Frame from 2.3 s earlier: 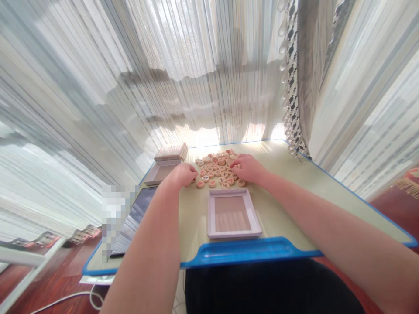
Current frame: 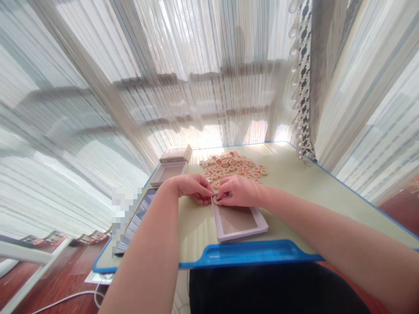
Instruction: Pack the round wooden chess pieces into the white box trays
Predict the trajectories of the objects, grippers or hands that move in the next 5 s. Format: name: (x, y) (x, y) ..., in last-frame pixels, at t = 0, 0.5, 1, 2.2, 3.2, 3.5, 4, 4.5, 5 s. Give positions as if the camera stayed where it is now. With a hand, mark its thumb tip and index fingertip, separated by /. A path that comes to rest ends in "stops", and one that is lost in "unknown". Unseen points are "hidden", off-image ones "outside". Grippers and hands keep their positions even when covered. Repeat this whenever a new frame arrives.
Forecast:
round wooden chess piece: hidden hidden hidden hidden hidden hidden hidden (227, 182) (224, 206)
left hand: (215, 197)/(213, 199) (211, 198)/(211, 200) (214, 199)/(211, 201) (213, 198)/(213, 199) (222, 192)/(217, 196) (223, 189)/(217, 196) (220, 194)/(216, 197) (219, 196)/(213, 197) (214, 195)/(206, 196)
right hand: (220, 201)/(219, 203) (221, 202)/(220, 202) (221, 202)/(220, 202) (216, 182)/(218, 190) (228, 180)/(228, 180) (226, 184)/(227, 180) (227, 185)/(225, 181) (227, 184)/(227, 180) (227, 211)/(226, 205)

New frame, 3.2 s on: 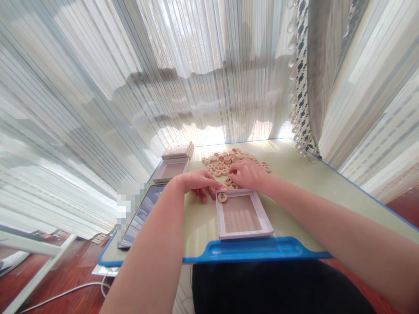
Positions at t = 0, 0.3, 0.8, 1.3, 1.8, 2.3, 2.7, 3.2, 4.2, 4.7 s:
white box tray: (242, 214) (241, 214) (241, 214) (241, 213) (234, 212) (237, 213) (237, 214) (237, 214) (235, 211) (237, 210)
round wooden chess piece: (223, 197) (223, 197) (223, 197) (223, 197) (223, 197) (223, 197) (223, 197) (217, 198) (243, 193) (243, 191)
round wooden chess piece: hidden hidden hidden (229, 178) (227, 202) (222, 204) (220, 204) (219, 205) (242, 200) (243, 199)
left hand: (224, 188)/(219, 193) (225, 185)/(220, 192) (223, 190)/(218, 193) (221, 192)/(216, 193) (216, 191)/(209, 192) stops
right hand: (230, 176)/(231, 177) (228, 180)/(229, 176) (229, 181)/(228, 177) (229, 180)/(230, 177) (229, 207)/(228, 201) (229, 206)/(228, 203) (226, 205)/(225, 203) (218, 206)/(217, 199) (250, 192)/(243, 194) (248, 190)/(245, 190)

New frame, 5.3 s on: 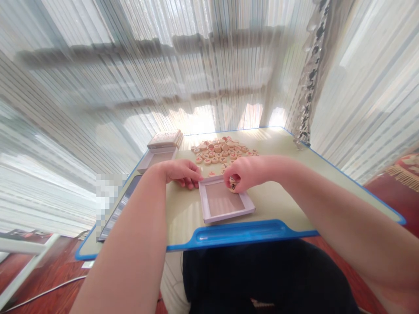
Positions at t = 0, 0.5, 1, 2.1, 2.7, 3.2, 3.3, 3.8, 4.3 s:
white box tray: (225, 199) (224, 198) (233, 202) stops
round wooden chess piece: (234, 188) (235, 185) (242, 189) stops
left hand: (205, 180)/(196, 182) (204, 181)/(196, 182) (210, 181)/(204, 183) (220, 152)/(222, 154) (212, 154)/(214, 154) (210, 148)/(216, 147) (209, 149)/(216, 149) (211, 152)/(217, 155) (211, 154)/(214, 155)
right hand: (238, 189)/(231, 189) (241, 188)/(232, 188) (249, 140)/(252, 142) (233, 150)/(233, 149) (230, 160)/(223, 163) (231, 150)/(228, 143) (232, 148)/(232, 142) (230, 149)/(229, 148) (227, 153)/(226, 149)

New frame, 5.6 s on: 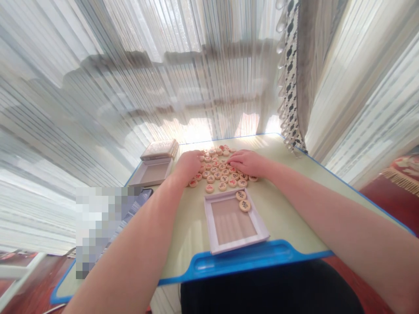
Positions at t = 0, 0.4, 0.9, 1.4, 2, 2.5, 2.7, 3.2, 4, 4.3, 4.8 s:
round wooden chess piece: hidden hidden hidden hidden hidden hidden hidden (219, 151) (237, 165) (236, 165) (238, 193)
left hand: (197, 161)/(203, 156) (193, 165)/(203, 158) (200, 160)/(205, 160) (210, 159)/(207, 167) (202, 147)/(204, 153) (209, 152)/(209, 164) (204, 161)/(207, 160) (212, 167)/(211, 166) (240, 165)/(236, 162) (234, 161)/(232, 164) (227, 175)/(221, 175)
right hand: (231, 163)/(226, 163) (233, 163)/(227, 164) (234, 159)/(231, 158) (237, 156)/(233, 155) (236, 155)/(232, 155) (224, 154)/(222, 156) (225, 154)/(224, 157) (222, 149)/(219, 152) (238, 169)/(236, 160) (240, 170)/(236, 164) (245, 196)/(235, 193)

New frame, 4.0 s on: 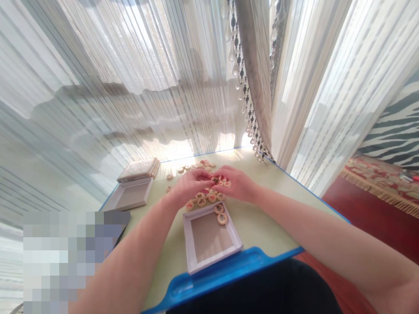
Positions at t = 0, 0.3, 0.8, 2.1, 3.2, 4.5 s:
round wooden chess piece: (215, 180) (215, 180) (218, 206) (218, 206) (222, 214) (222, 216)
round wooden chess piece: hidden hidden hidden (211, 203) (217, 206) (219, 206)
left hand: (216, 181)/(213, 178) (211, 178)/(210, 180) (205, 191)/(201, 191) (209, 209)/(206, 208) (212, 208)/(207, 208) (191, 182)/(190, 185)
right hand: (215, 185)/(212, 176) (217, 185)/(213, 179) (222, 210)/(214, 208) (225, 208)/(228, 202) (223, 222)/(229, 212) (221, 190)/(217, 188)

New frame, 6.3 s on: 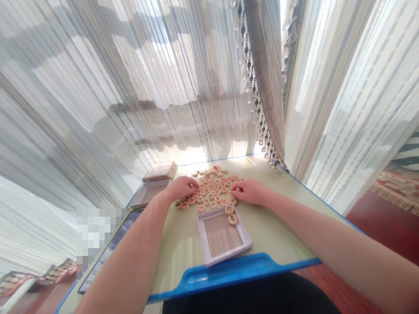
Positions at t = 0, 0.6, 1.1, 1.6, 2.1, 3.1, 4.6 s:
round wooden chess piece: hidden (237, 190) (244, 220) (242, 220) (233, 220) stops
round wooden chess piece: hidden hidden hidden (224, 201) (224, 204) (229, 209) (231, 209)
left hand: (195, 189)/(197, 189) (198, 183)/(194, 190) (213, 184)/(208, 191) (220, 198)/(218, 202) (220, 207)/(219, 210) (227, 219)/(222, 212) (223, 190)/(227, 187)
right hand: (232, 192)/(234, 195) (235, 193)/(235, 192) (245, 218)/(241, 218) (241, 220)/(240, 219) (235, 217)/(232, 219) (239, 223)/(238, 213) (235, 187)/(230, 181)

